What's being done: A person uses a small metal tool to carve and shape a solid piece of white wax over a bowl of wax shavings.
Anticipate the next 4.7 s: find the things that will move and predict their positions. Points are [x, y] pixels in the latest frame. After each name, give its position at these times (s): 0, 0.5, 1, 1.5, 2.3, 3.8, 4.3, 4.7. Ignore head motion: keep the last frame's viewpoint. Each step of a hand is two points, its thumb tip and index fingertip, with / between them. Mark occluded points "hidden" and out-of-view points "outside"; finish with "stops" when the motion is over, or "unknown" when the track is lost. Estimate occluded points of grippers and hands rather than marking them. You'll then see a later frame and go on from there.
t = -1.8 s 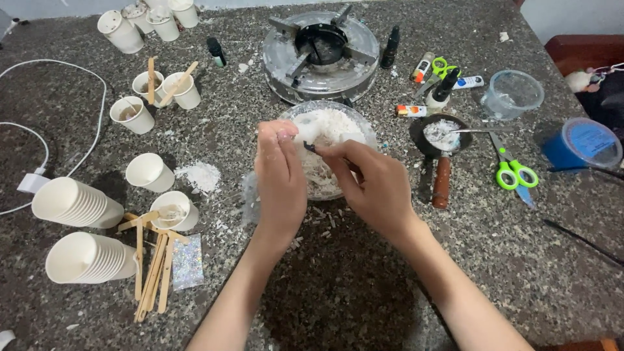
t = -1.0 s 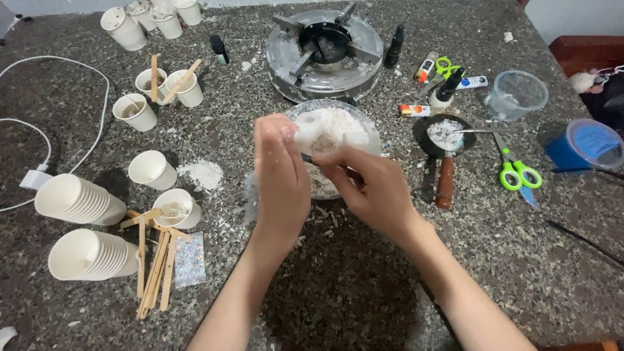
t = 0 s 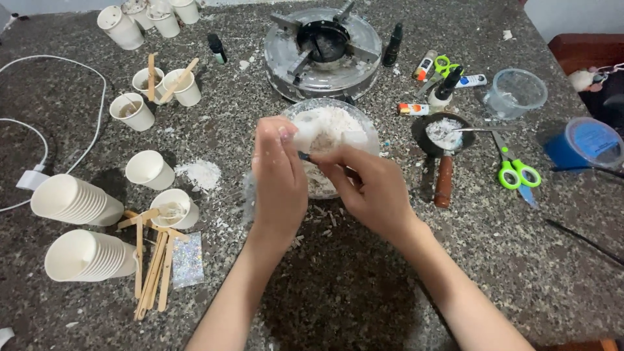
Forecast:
white wax piece: [296, 140] [310, 146] [295, 141] [302, 144] [297, 143] [302, 151] stops
small metal carving blade: [307, 158] [337, 126] [306, 161] [313, 150] [308, 155] [316, 152] [309, 161] [302, 168]
left hand: [281, 130]/[296, 139] [295, 138]/[306, 146] [276, 131]/[291, 141] stops
right hand: [324, 162]/[315, 164] [351, 140]/[344, 141] [322, 163]/[314, 165] [331, 155]/[324, 154] [324, 162]/[319, 162] [328, 159]/[323, 157] [325, 165]/[318, 165] [317, 176]/[315, 171]

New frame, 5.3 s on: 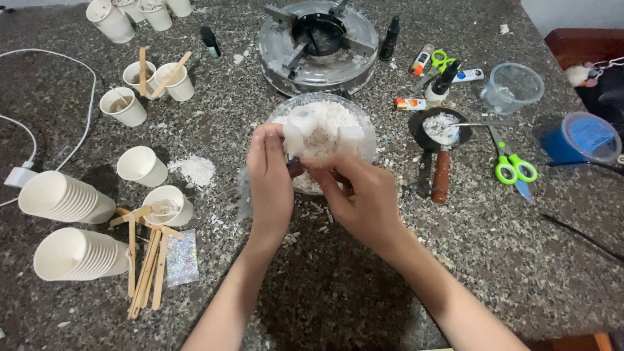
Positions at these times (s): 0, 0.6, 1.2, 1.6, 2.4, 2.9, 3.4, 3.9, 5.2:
small metal carving blade: [296, 161] [298, 154] [295, 159] [297, 157] [308, 147] [294, 160] [298, 157] [301, 155] [321, 135]
left hand: [264, 131]/[290, 138] [268, 129]/[285, 135] [265, 133]/[283, 139] [269, 132]/[288, 139] [272, 132]/[292, 136] [268, 138]/[287, 139] [267, 136]/[287, 140] [269, 136]/[288, 141] [275, 123]/[305, 134]
right hand: [313, 168]/[307, 164] [315, 165]/[311, 160] [313, 164]/[304, 161] [314, 164]/[307, 162] [321, 155]/[317, 156] [312, 166]/[305, 164] [314, 163]/[308, 163] [316, 160]/[309, 159] [335, 145]/[325, 139]

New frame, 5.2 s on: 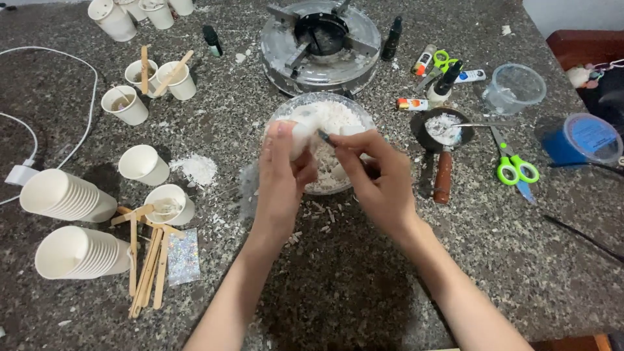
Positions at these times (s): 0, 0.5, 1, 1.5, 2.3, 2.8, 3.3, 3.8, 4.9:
small metal carving blade: [326, 137] [307, 161] [311, 158] [307, 160] [315, 149] [312, 153] [317, 149] [313, 154] [313, 154]
left hand: [280, 126]/[309, 136] [270, 133]/[304, 142] [272, 134]/[305, 141] [270, 134]/[303, 136] [273, 133]/[309, 132] [273, 141]/[304, 139] stops
right hand: [340, 148]/[330, 142] [320, 168]/[311, 136] [320, 161]/[308, 132] [320, 170]/[313, 135] [323, 159]/[312, 131] [322, 164]/[315, 125] [319, 159]/[309, 126] [320, 164]/[310, 122] [327, 164]/[316, 132]

